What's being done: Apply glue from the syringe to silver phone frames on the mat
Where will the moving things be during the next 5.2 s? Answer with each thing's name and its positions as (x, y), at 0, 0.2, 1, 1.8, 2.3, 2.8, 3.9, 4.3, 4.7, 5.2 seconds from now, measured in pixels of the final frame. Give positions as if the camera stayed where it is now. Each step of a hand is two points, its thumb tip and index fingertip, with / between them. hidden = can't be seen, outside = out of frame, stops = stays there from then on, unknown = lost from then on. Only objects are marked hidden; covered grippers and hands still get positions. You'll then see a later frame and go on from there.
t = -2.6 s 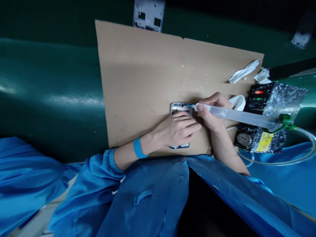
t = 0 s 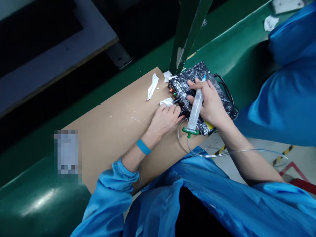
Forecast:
clear glue syringe: (197, 107) (197, 108) (204, 106) (208, 104) (210, 103) (194, 109) (222, 125) (175, 158) (160, 133) (143, 118)
silver phone frame: (68, 153) (68, 153) (68, 153) (68, 153) (68, 153) (68, 153) (68, 153) (70, 159) (135, 145) (132, 146)
left hand: (183, 116)/(177, 112) (183, 114)/(176, 113) (186, 115)/(180, 122) (181, 112)/(182, 110) (181, 112)/(180, 106) (181, 115)/(175, 114) (161, 132)/(153, 124) (78, 168)/(49, 169) (121, 158)/(119, 139) (127, 143)/(117, 130)
right hand: (184, 99)/(188, 91) (185, 100)/(189, 90) (190, 99)/(196, 85) (192, 98)/(199, 84) (192, 99)/(197, 82) (184, 104)/(185, 89) (211, 116)/(210, 94) (146, 159)/(140, 142) (126, 133)/(127, 126) (118, 128)/(124, 125)

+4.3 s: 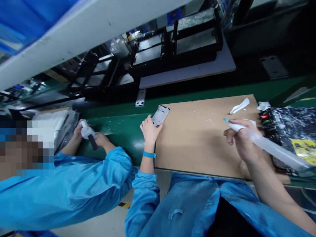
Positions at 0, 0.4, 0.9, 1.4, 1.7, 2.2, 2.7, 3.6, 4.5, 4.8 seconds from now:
clear glue syringe: (267, 145) (245, 130) (232, 115) (226, 118) (224, 118) (225, 119) (226, 120) stops
silver phone frame: (159, 117) (201, 133) (199, 134) stops
left hand: (161, 124)/(152, 115) (187, 135)/(194, 122) (196, 129)/(195, 116) (197, 129)/(193, 119) (198, 129)/(193, 119) (197, 129)/(193, 119) (197, 129)/(193, 119) (197, 129)/(194, 119) (176, 102)/(172, 98) (179, 99)/(173, 92)
right hand: (241, 131)/(231, 124) (218, 116)/(213, 115) (205, 113)/(207, 115) (200, 117)/(205, 119) (200, 118)/(204, 118) (200, 118)/(205, 119) stops

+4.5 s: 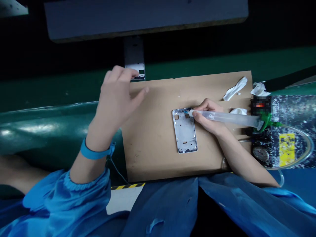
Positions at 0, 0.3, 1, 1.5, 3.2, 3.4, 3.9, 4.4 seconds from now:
clear glue syringe: (227, 118) (227, 117) (226, 117) (225, 117) (222, 117) (222, 117) (245, 112) (249, 112)
silver phone frame: (134, 57) (134, 57) (153, 56) (158, 53) hidden (89, 62) (175, 180) (204, 147)
left hand: (150, 89)/(141, 78) (153, 77)/(140, 62) (162, 60)/(143, 40) (166, 62)/(149, 34) unknown
right hand: (191, 111)/(197, 115) (191, 111)/(197, 115) (190, 113)/(196, 115) (189, 113)/(194, 115) (187, 112)/(193, 113) (187, 112)/(193, 112) (216, 97)/(211, 101) (226, 95)/(219, 100)

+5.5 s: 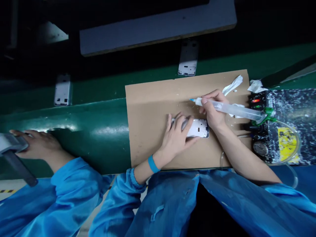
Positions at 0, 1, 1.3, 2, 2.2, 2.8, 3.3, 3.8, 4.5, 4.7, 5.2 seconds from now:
clear glue syringe: (231, 109) (218, 111) (217, 111) (218, 112) (216, 112) (218, 111) stops
silver phone frame: (192, 128) (180, 124) stops
left hand: (193, 135)/(191, 118) (188, 129)/(198, 132) (189, 129)/(198, 133) (188, 129)/(197, 133) (188, 129)/(196, 132) stops
right hand: (202, 98)/(204, 101) (186, 109)/(191, 109) (185, 109)/(190, 109) (185, 109)/(190, 109) (185, 109)/(191, 108) (186, 107)/(193, 108) stops

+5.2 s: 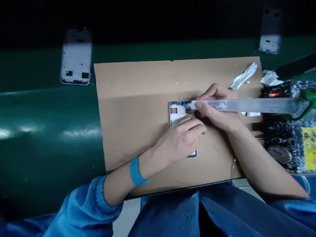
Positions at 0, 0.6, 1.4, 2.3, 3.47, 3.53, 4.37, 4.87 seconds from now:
clear glue syringe: (248, 105) (245, 106) (244, 106) (257, 98) (283, 98) (282, 99) (255, 105) (259, 110)
silver phone frame: (183, 128) (182, 128) (182, 128) (183, 128) (224, 13) stops
silver phone frame: (77, 56) (77, 56) (77, 56) (77, 56) outside outside (187, 134) (187, 137)
left hand: (196, 130)/(205, 136) (197, 130)/(204, 137) (196, 131)/(204, 137) (193, 129)/(203, 136) (78, 31)/(61, 12) (56, 33)/(36, 4) (188, 126)/(184, 100) (186, 126)/(180, 113)
right hand: (191, 103)/(202, 105) (189, 105)/(199, 105) (189, 104)/(198, 103) (208, 90)/(210, 97) (254, 70)/(245, 84) (251, 71)/(243, 85) (209, 92)/(211, 95) (200, 107)/(207, 108)

